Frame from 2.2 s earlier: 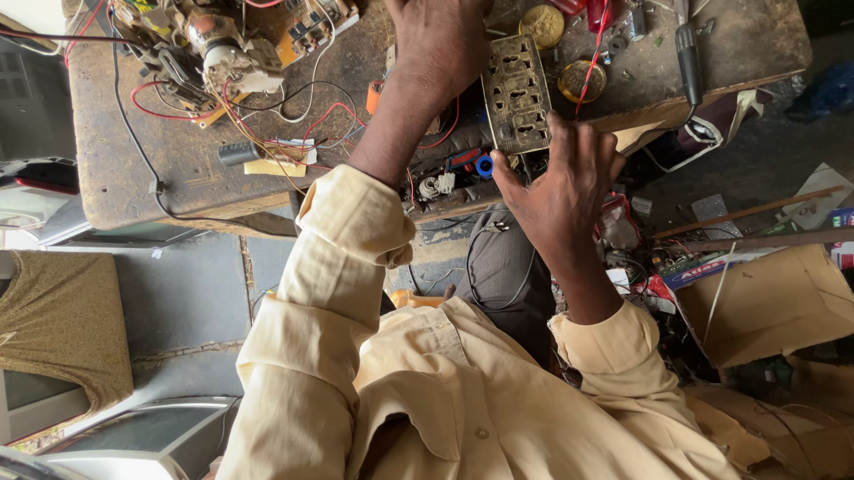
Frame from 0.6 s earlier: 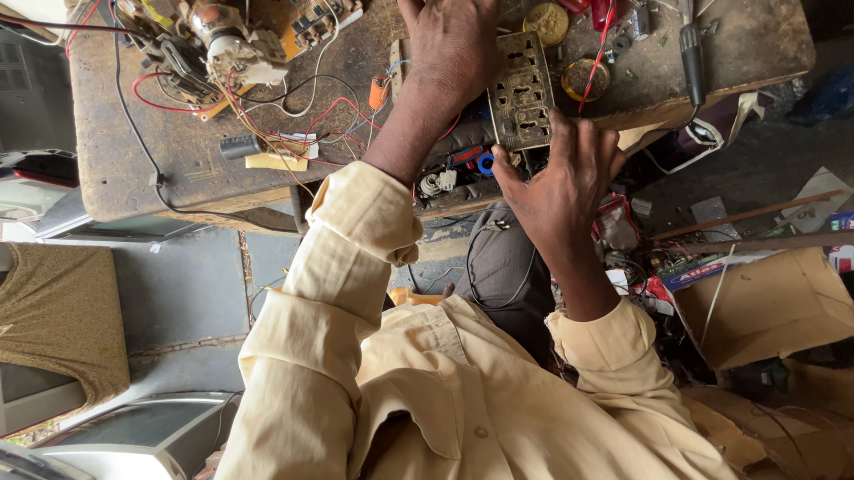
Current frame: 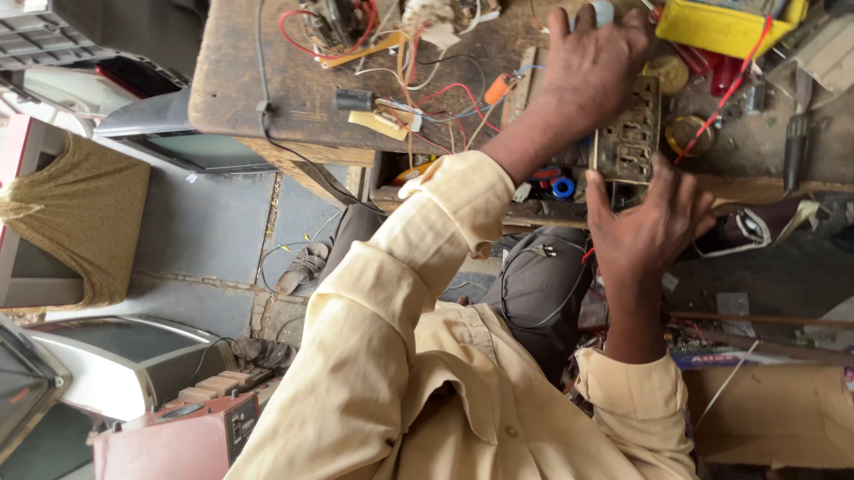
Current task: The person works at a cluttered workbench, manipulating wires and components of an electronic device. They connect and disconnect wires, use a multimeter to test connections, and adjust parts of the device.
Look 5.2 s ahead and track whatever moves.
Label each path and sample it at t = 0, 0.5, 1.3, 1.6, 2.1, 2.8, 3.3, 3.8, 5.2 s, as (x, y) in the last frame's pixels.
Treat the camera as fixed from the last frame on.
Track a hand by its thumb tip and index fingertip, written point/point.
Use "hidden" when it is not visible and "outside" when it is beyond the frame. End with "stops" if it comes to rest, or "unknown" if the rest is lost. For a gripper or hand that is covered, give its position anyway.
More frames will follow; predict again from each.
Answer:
thin red wire with metal tip: hidden (504, 169) (504, 169) (511, 175) (506, 163) (479, 165) (475, 166) (470, 165) (451, 169)
left hand: (617, 64)/(628, 27) (648, 247)/(671, 192) (401, 263)/(399, 254) (409, 271)/(408, 262) (407, 265)/(408, 256) (422, 236)/(435, 245) (430, 238)/(438, 244) (433, 239)/(441, 245) (438, 250)/(449, 253)
right hand: (593, 183)/(652, 163) (588, 199)/(645, 180) (466, 251)/(473, 242) (440, 225)/(449, 216) (441, 214)/(442, 216) (433, 223)/(439, 227) (434, 226)/(440, 230) (435, 227)/(440, 231) (437, 226)/(447, 228)

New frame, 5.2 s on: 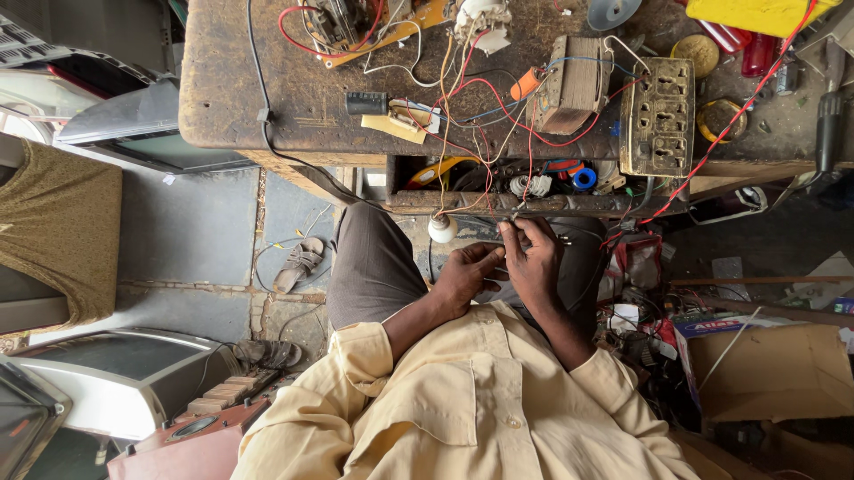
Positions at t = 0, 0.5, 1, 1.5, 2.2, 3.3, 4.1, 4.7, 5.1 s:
thin red wire with metal tip: (530, 160) (518, 173) (533, 183) stops
red transformer lead wire: (582, 133) (582, 133) (582, 133) (582, 133) (582, 133) (588, 164) (583, 169) (579, 171) (571, 172)
left hand: (500, 252)/(508, 254) (504, 276)/(509, 276) (492, 288)/(494, 279) (423, 287)/(422, 272) (395, 288)/(393, 281) (391, 284)/(388, 280) (391, 282)/(387, 279) (388, 281)/(385, 279) (396, 296)/(396, 291)
right hand: (504, 225)/(510, 226) (496, 234)/(500, 231) (535, 247)/(544, 235) (725, 150)/(742, 137) (629, 178)/(704, 137) (655, 133)/(658, 122) (652, 126)/(650, 121) (657, 121)/(652, 119) (669, 153)/(706, 127)

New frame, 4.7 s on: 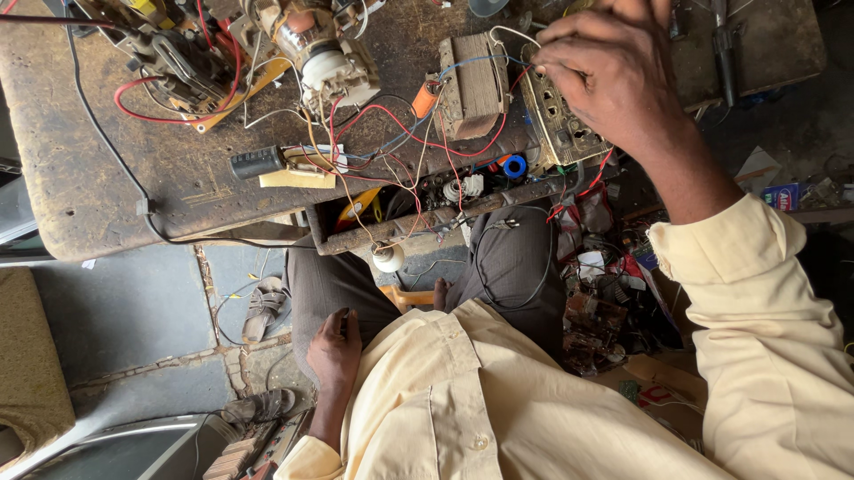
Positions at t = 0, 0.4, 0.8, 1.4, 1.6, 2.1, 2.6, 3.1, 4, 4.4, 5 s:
left hand: (352, 313)/(348, 310) (365, 327)/(363, 321) (422, 342)/(423, 330) (443, 349)/(443, 337) (443, 350)/(443, 338) (421, 356)/(416, 352) (415, 353)/(408, 352) (415, 356)/(407, 354) (591, 58)/outside (540, 14)/outside (529, 14)/outside
right hand: (558, 64)/(552, 64) (582, 98)/(613, 57) (571, 184)/(622, 142) (565, 184)/(647, 129) (569, 182)/(651, 126) (594, 179)/(687, 118) (639, 177)/(717, 138) (619, 174)/(690, 128) (584, 162)/(652, 109) (592, 164)/(659, 102) (589, 174)/(651, 111)

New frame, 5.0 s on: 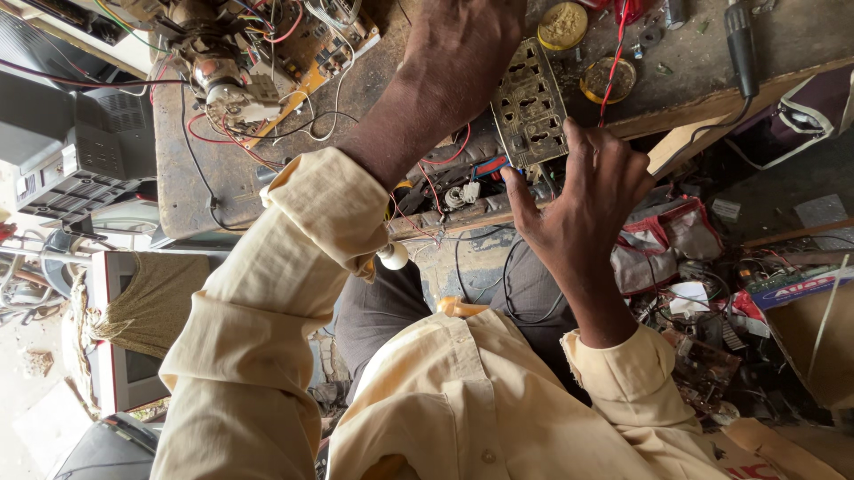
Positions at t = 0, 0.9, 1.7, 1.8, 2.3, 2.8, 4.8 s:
left hand: (478, 21)/outside (492, 36)/outside (491, 44)/outside (491, 51)/(517, 3) (492, 132)/(510, 60) (134, 377)/outside (135, 369)/(64, 254)
right hand: (506, 171)/(572, 119) (506, 167)/(571, 118) (499, 167)/(572, 115) (497, 168)/(571, 115) (488, 167)/(566, 99) (532, 215)/(561, 198) (520, 287)/(535, 281)

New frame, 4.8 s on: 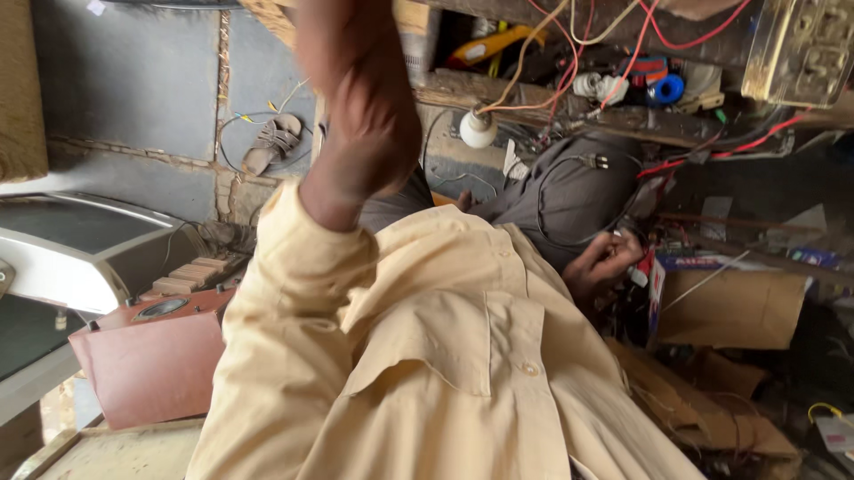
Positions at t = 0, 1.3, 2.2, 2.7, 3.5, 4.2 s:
thin red wire with metal tip: (634, 53) (629, 46) (617, 61) (612, 69) (604, 73) (600, 74)
left hand: (357, 214)/outside (448, 194)/(437, 174) stops
right hand: (592, 241)/(610, 239) (540, 131)/(535, 135) (540, 136)/(536, 136) (537, 137)/(537, 140) (536, 137)/(540, 138) (537, 143)/(542, 135)

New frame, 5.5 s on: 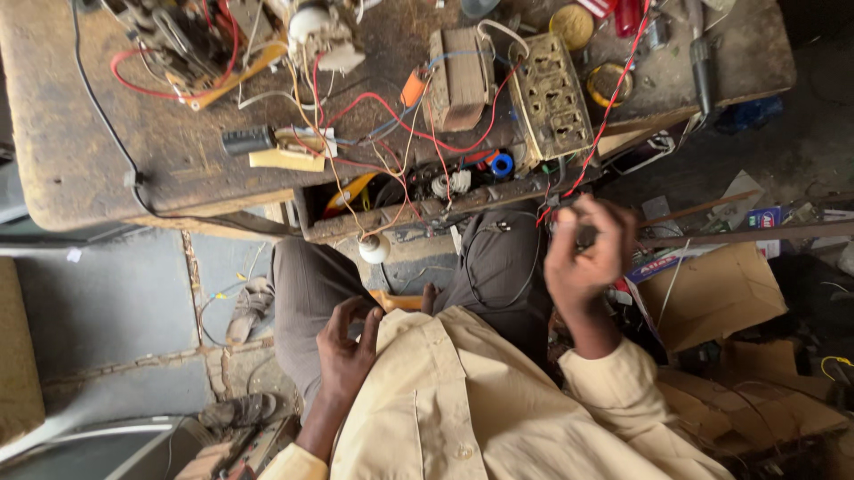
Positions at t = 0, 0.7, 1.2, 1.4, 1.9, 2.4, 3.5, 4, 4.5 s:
short white wire: (499, 27) (499, 27) (533, 16) (533, 17) (530, 21) (530, 21) hidden (426, 7) (426, 7)
thin red wire with metal tip: (443, 167) (443, 167) (443, 167) (443, 167) (443, 167) (443, 167) (454, 158) (431, 133) (414, 135)
right hand: (571, 209)/(584, 197) (580, 55)/(587, 34) (571, 46)/(573, 42) (568, 43)/(573, 42) (562, 49)/(569, 43) (562, 47)/(569, 37) (447, 215)/(453, 209) (429, 199)/(443, 199) (424, 196)/(434, 193)

